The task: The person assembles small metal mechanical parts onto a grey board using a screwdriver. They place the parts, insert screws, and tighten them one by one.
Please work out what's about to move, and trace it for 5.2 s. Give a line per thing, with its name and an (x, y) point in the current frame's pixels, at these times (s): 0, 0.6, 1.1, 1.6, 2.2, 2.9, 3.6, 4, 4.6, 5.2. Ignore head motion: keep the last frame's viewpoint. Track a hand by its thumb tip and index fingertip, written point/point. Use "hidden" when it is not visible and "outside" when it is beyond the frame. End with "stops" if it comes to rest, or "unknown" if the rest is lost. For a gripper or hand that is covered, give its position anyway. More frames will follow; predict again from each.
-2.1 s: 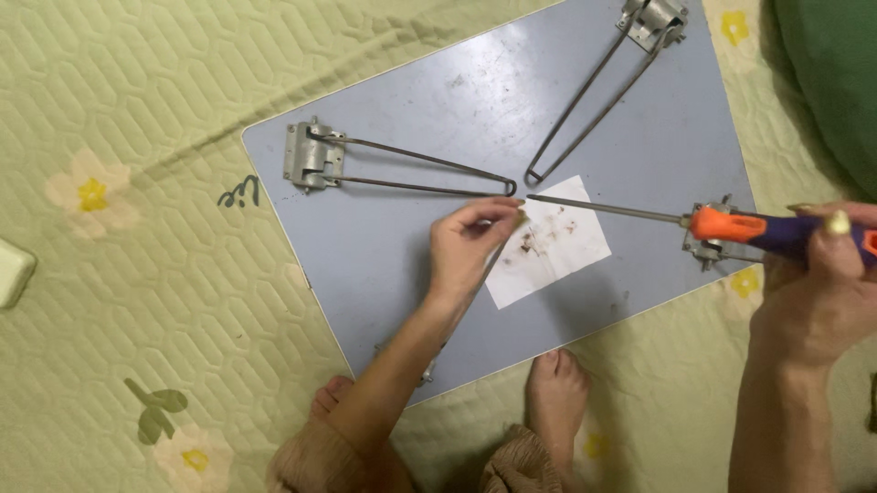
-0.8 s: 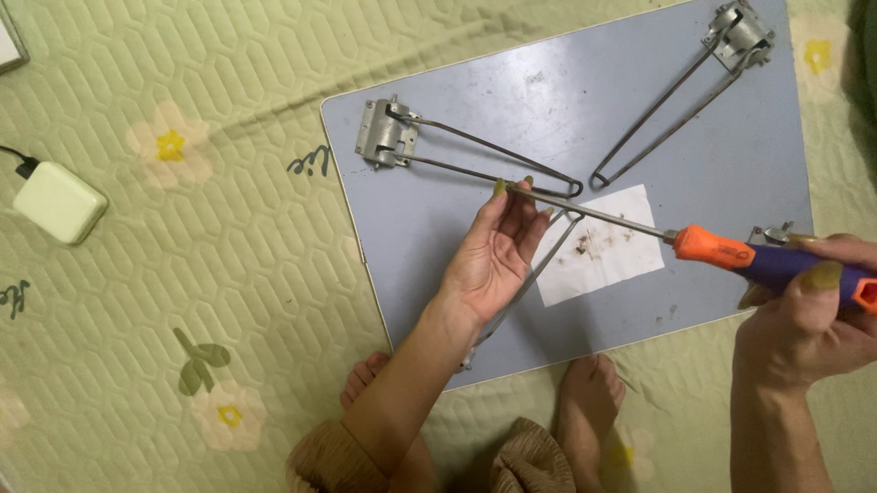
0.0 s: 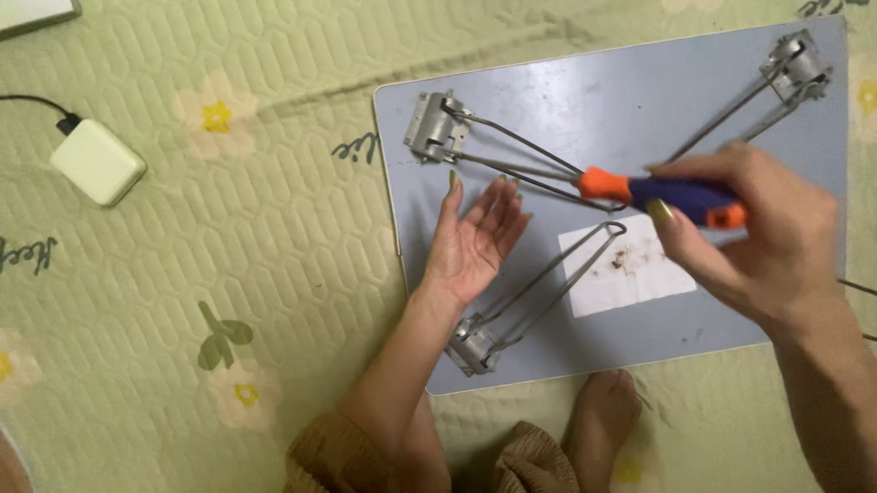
orange and purple screwdriver: (598, 183) (491, 127) (483, 122) (484, 122) (474, 113) hidden hidden hidden hidden (473, 117)
left hand: (457, 195)/(490, 195) (489, 151)/(484, 108) (479, 153)/(477, 110) (477, 152)/(476, 111) (485, 146)/(471, 108) (493, 125)/(473, 111) (490, 133)/(473, 109) (489, 139)/(475, 104) (489, 142)/(479, 105) (492, 136)/(497, 103)
right hand: (652, 202)/(668, 171) (488, 119)/(535, 98) (469, 129)/(510, 100) (474, 128)/(514, 101) (450, 133)/(514, 97) (459, 116)/(542, 103) (458, 114)/(530, 103) (459, 122)/(503, 86) (454, 125)/(503, 89) (514, 120)/(509, 84)

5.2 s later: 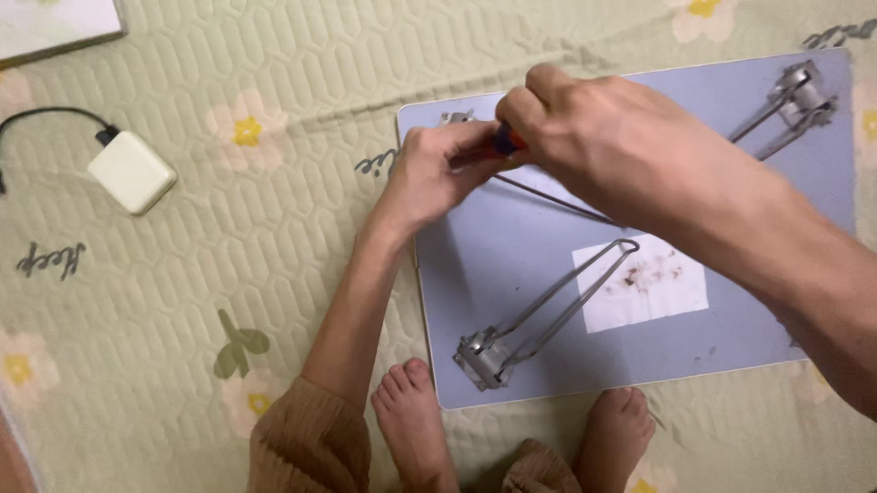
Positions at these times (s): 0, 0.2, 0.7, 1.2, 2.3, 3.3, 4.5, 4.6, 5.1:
orange and purple screwdriver: (491, 144) (488, 137) (482, 131) (477, 111) (845, 287) (858, 312) (770, 244) (738, 203) (548, 82)
small metal screw: hidden hidden hidden hidden (611, 275) (630, 282) (577, 226) (530, 204) hidden
left hand: (505, 162)/(510, 132) (501, 163)/(485, 142) (493, 158)/(488, 128) (489, 146)/(481, 138) (607, 283)/(612, 270) (615, 289)/(619, 276) (569, 238)/(571, 211) (549, 219)/(540, 172) (497, 111)/(493, 71)
right hand: (529, 147)/(525, 115) (475, 143)/(538, 133) (518, 135)/(514, 103) (480, 127)/(517, 106) outside outside outside/(876, 234) (870, 186)/(862, 190) (562, 47)/(586, 45)

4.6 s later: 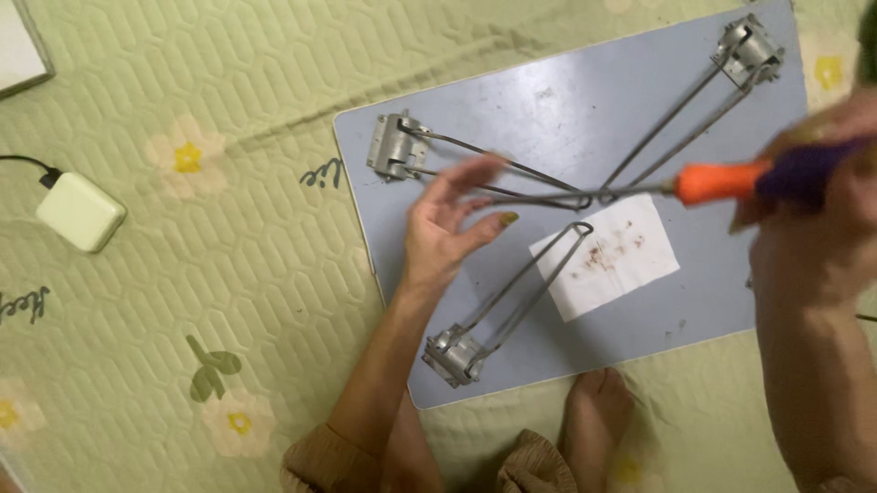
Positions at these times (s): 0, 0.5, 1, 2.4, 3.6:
orange and purple screwdriver: (692, 185) (476, 79) (461, 86) (442, 56) (438, 52)
left hand: (500, 218)/(486, 170) (439, 111)/(430, 70) (459, 108)/(461, 83) (456, 95)/(442, 69) (465, 64)/(452, 64)
right hand: (821, 158)/(816, 162) (485, 41)/(508, 37) (465, 48)/(489, 45) (420, 66)/outside (421, 83)/(436, 24)

